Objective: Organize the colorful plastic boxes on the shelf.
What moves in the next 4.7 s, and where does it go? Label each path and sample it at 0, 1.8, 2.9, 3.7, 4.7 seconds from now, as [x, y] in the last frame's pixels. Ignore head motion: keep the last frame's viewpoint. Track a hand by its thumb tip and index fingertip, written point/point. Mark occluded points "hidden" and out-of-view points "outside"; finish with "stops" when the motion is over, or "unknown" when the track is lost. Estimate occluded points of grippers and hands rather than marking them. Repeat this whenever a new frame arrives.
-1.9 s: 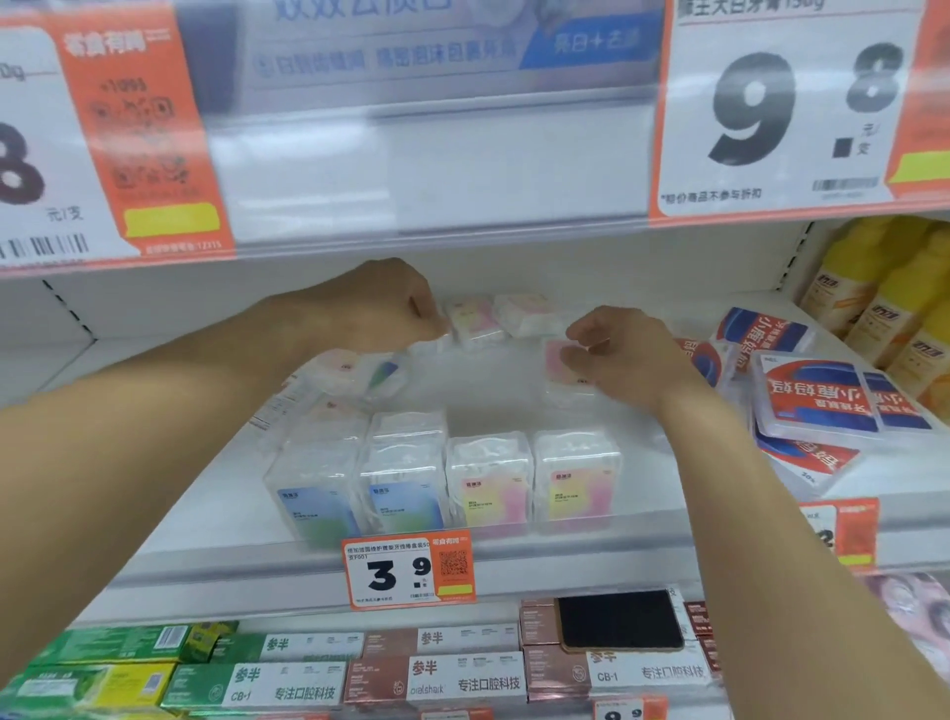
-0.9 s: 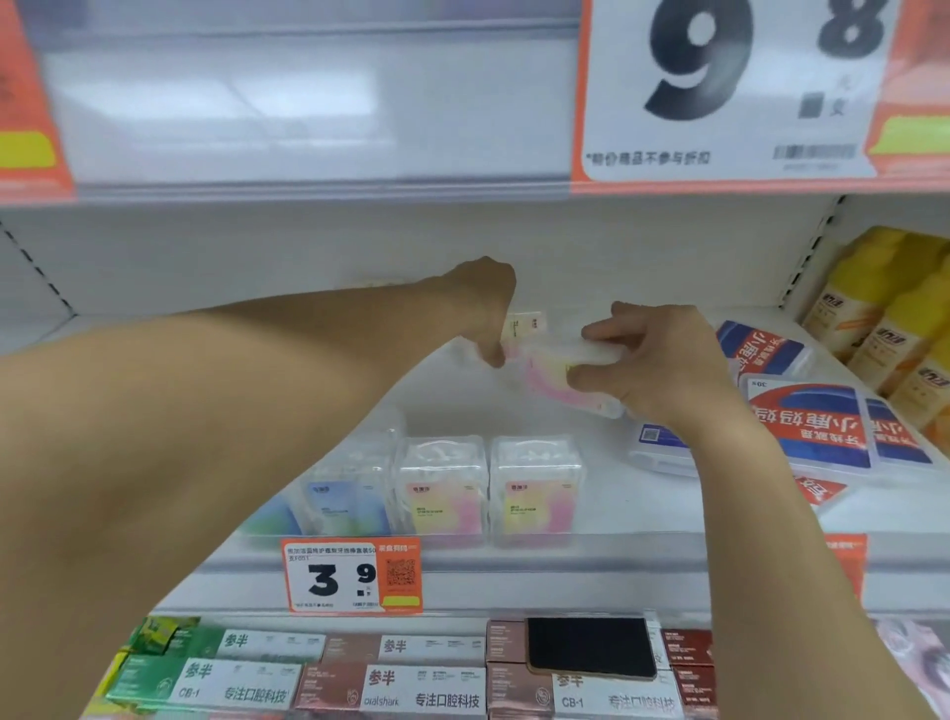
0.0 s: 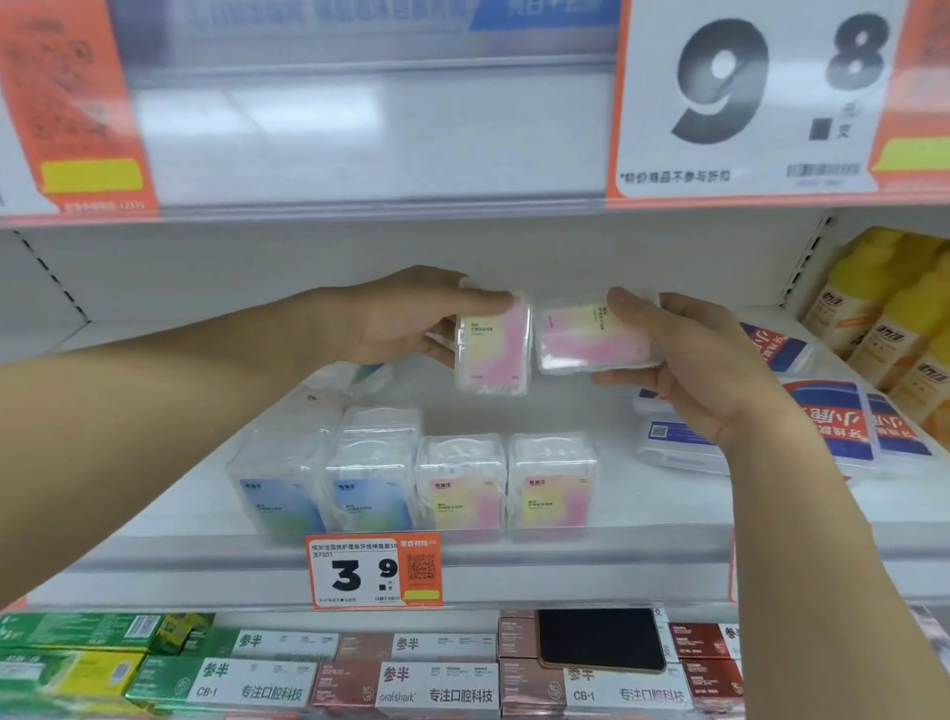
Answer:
clear box with pink-yellow label: [597, 337] [553, 421] [549, 419] [565, 420] [565, 420]
clear box with pink-yellow label: [493, 343] hidden [463, 418] stops
clear box with pink-yellow label: [464, 322] [464, 322] [464, 322] [451, 319] [595, 324]
clear box with pink-yellow label: hidden hidden hidden [333, 344] [351, 332]
right hand: [610, 300]/[602, 317] [552, 395]/[544, 424] [563, 404]/[544, 407] [441, 333]/[482, 330] [574, 346]/[585, 311]

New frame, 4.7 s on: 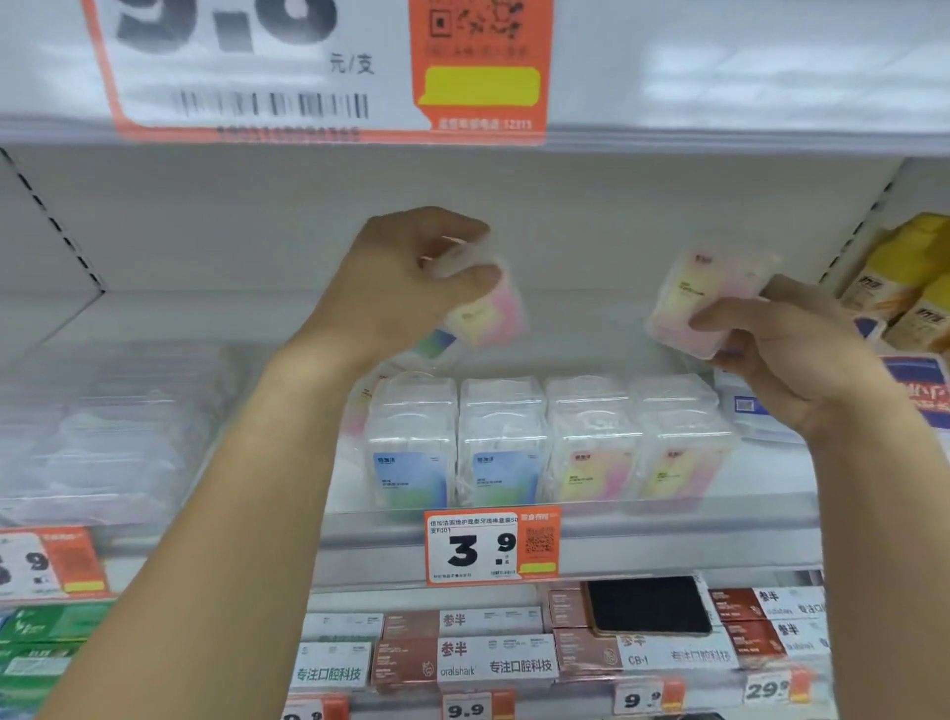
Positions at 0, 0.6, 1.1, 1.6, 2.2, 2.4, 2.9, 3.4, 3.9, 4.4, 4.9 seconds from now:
clear box with pink-yellow label: [707, 300] [660, 345] [661, 372] stops
clear box with pink-yellow label: [482, 301] [584, 357] [586, 377] [584, 377] [583, 371] stops
clear box with blue-green label: [433, 346] [433, 346] [433, 346] [433, 346] [433, 346] [433, 346] [433, 346] [433, 346] [421, 315] [423, 315] [442, 312]
clear box with blue-green label: hidden [340, 371] [340, 371] [340, 371] [340, 371] [340, 371] [340, 371] [315, 367] [338, 350] [368, 377] [356, 343]
left hand: [493, 270]/[490, 229] [603, 354]/[593, 324] [590, 345]/[592, 359] [588, 353]/[588, 359] [599, 343]/[592, 352] [522, 300]/[533, 314] [372, 384]/[344, 348] [352, 388]/[333, 328] [353, 386]/[336, 335] [363, 355]/[343, 346] [367, 383]/[353, 294]
right hand: [688, 321]/[694, 287] [676, 322]/[656, 341] [659, 349]/[636, 358] [656, 350]/[638, 357] [670, 342]/[635, 357] [715, 304]/[692, 310] [432, 316]/[435, 313] [397, 380]/[417, 338] [397, 328]/[413, 318] [413, 323]/[421, 312] [433, 311]/[438, 302]

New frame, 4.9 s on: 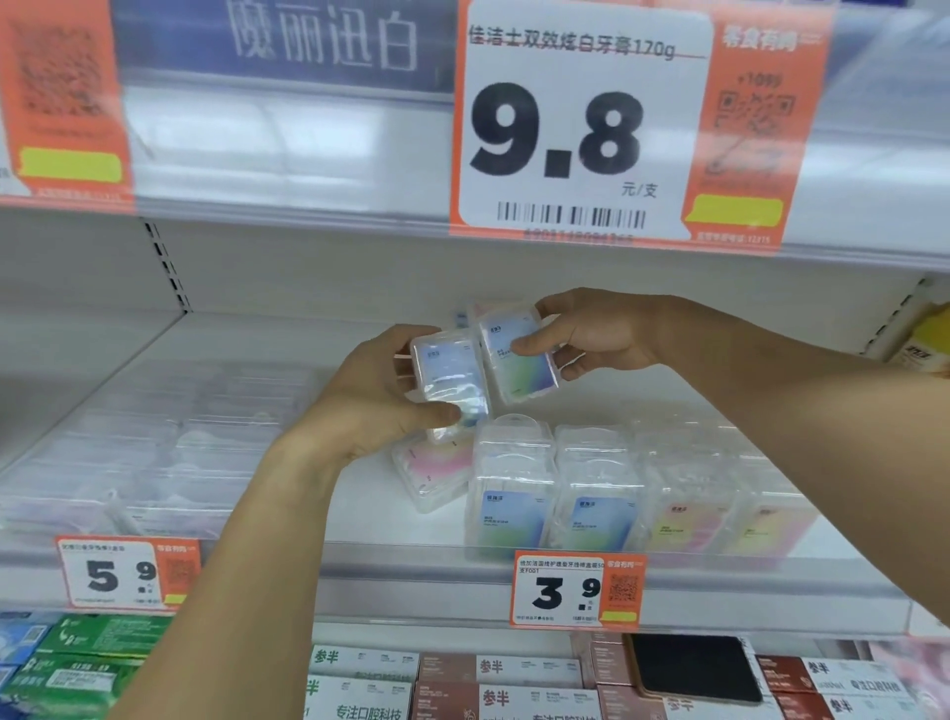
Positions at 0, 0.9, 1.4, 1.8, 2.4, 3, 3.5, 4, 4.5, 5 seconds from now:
clear box with blue-green label: [518, 355] [537, 355] [557, 351] [571, 383] [584, 415] stops
clear box with blue-green label: [450, 380] [437, 357] [482, 355] [489, 403] [507, 413] stops
clear box with pink-yellow label: [435, 465] [435, 465] [435, 465] hidden hidden hidden [435, 398] [431, 400] [449, 373] [502, 376]
clear box with pink-yellow label: [496, 320] [496, 320] [496, 320] [496, 320] [496, 320] [496, 320] [499, 320] [505, 315] [561, 365] [568, 378]
left hand: [458, 419]/[447, 334] [457, 404]/[427, 307] [481, 343]/[467, 301] [495, 397]/[504, 366] [514, 399]/[522, 414] [518, 394]/[529, 414] [449, 392]/[433, 356] [435, 439]/[407, 357] [461, 390]/[435, 341] [484, 348]/[501, 369]
right hand: [517, 354]/[515, 345] [543, 364]/[544, 347] [568, 345]/[557, 323] [587, 378]/[563, 360] [570, 416]/[565, 421] [571, 416]/[587, 428] [517, 306]/[523, 293] [502, 321]/[530, 301] [557, 365]/[560, 344] [562, 350]/[562, 375]

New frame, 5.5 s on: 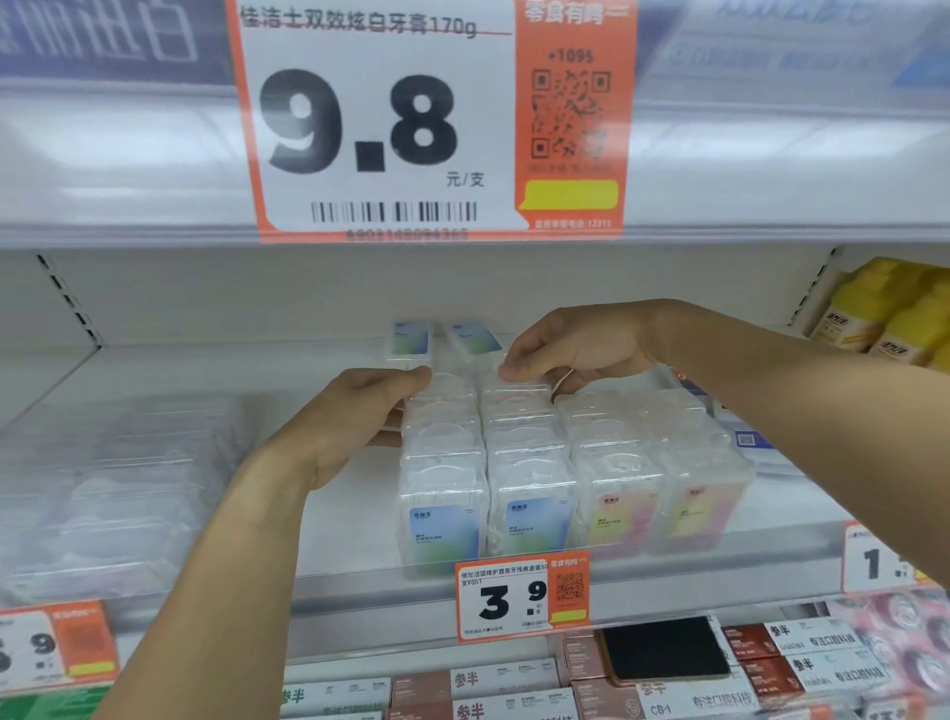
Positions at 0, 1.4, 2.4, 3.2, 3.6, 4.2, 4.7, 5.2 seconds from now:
clear box with blue-green label: [411, 341] [411, 341] [418, 304] [579, 352] [580, 374] [574, 384] stops
clear box with blue-green label: [475, 340] [476, 342] [548, 299] [660, 368] [648, 373] [641, 380] [647, 383] [649, 380]
left hand: [431, 373]/[449, 390] [383, 342]/[375, 338] [428, 309]/[407, 307] [592, 348]/[586, 327] [618, 346]/[585, 362] [604, 367]/[581, 380] [620, 372]/[578, 393] [625, 298]/[554, 348]
right hand: [500, 379]/[504, 389] [494, 373]/[471, 298] [548, 299]/[548, 278] [662, 360]/[663, 343] [653, 345]/[648, 366] [648, 356]/[631, 371] [655, 372]/[635, 389] [662, 352]/[635, 371]

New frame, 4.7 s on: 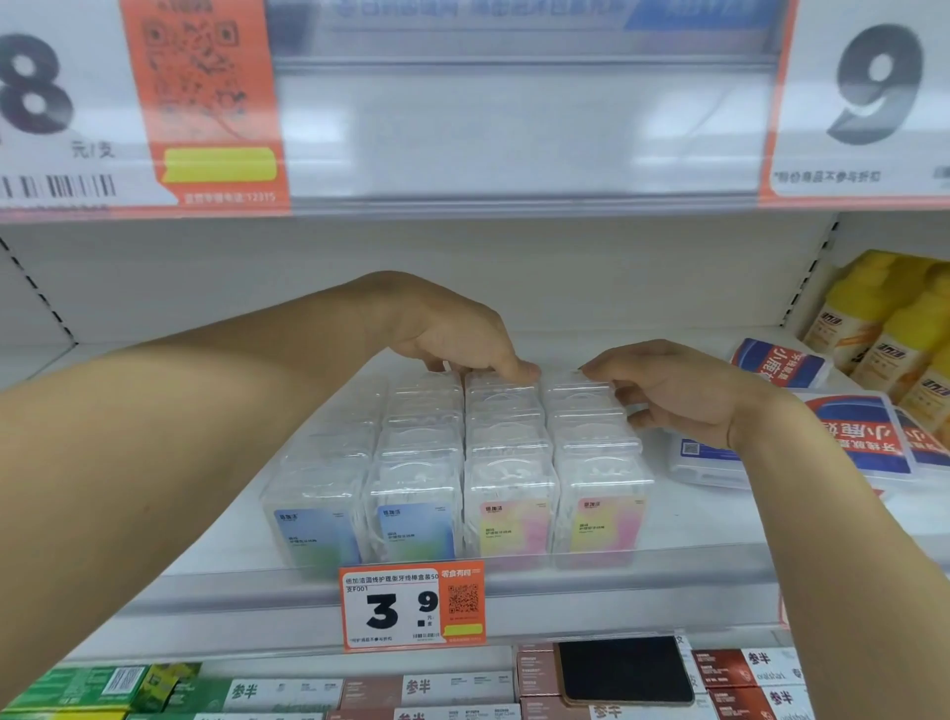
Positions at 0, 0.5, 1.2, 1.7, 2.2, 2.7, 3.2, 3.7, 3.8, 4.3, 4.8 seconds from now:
left hand: [543, 373]/[498, 394] [524, 293]/[470, 347] [323, 413]/[341, 394] [306, 413]/[312, 376] [452, 369]/[461, 377] [449, 382]/[465, 394] [378, 352]/[402, 367] [394, 372]/[404, 390] [398, 363]/[409, 377] [492, 364]/[523, 374] [620, 347]/[617, 345]
right hand: [586, 374]/[570, 392] [588, 352]/[566, 372] [597, 390]/[588, 366] [606, 369]/[590, 364] [488, 384]/[488, 359] [490, 388]/[493, 353] [542, 345]/[533, 350] [548, 368]/[534, 364] [550, 359]/[539, 348] [595, 341]/[595, 339] [698, 353]/[679, 386]

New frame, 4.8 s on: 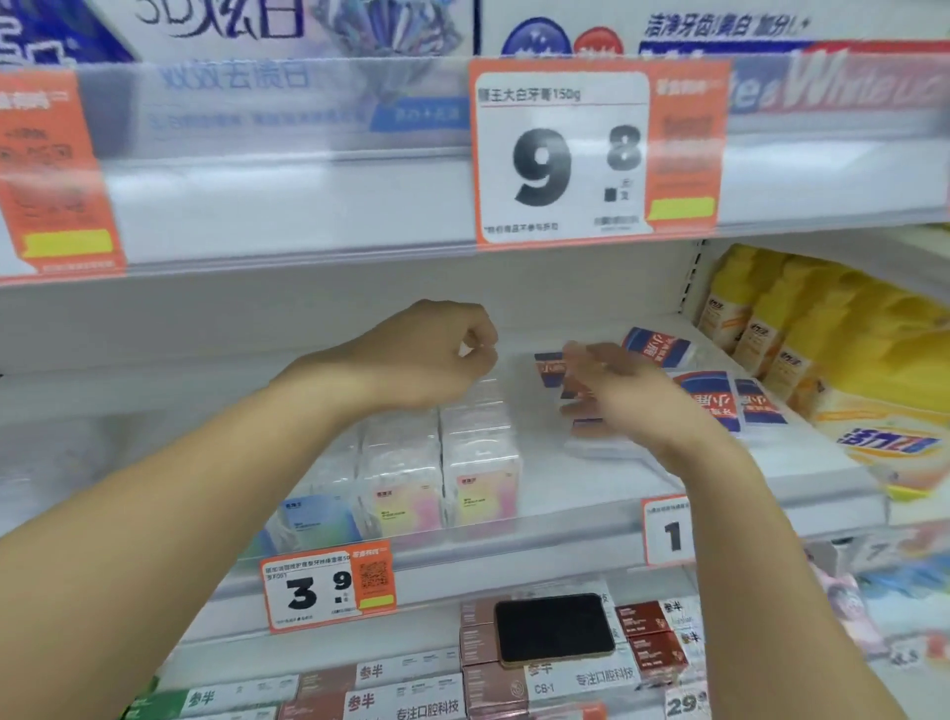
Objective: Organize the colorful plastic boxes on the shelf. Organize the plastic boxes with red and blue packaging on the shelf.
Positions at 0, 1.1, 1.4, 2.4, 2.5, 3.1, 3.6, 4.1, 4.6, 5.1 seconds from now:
flat box with red-blue label: [710, 401] [664, 349] [761, 392] [735, 438] [735, 437] [753, 431] [759, 421] [725, 442] [714, 447] [707, 447]
flat box with red-blue label: hidden [593, 369] [630, 406] [667, 450] [670, 454] [670, 455] stops
left hand: [495, 344]/[499, 342] [605, 430]/[612, 364] [593, 443]/[627, 398] [689, 464]/[664, 430] [685, 466]/[668, 431] [676, 459]/[659, 443] [677, 461]/[660, 441] [703, 471]/[672, 428] [692, 493]/[661, 419] [696, 492]/[664, 423]
right hand: [564, 345]/[555, 374] [664, 367]/[678, 332] [782, 422]/[760, 365] [737, 442]/[739, 414] [746, 445]/[745, 413] [753, 460]/[733, 433] [768, 422]/[803, 370] [733, 434]/[714, 414] [717, 439]/[713, 412] [718, 414]/[719, 391]

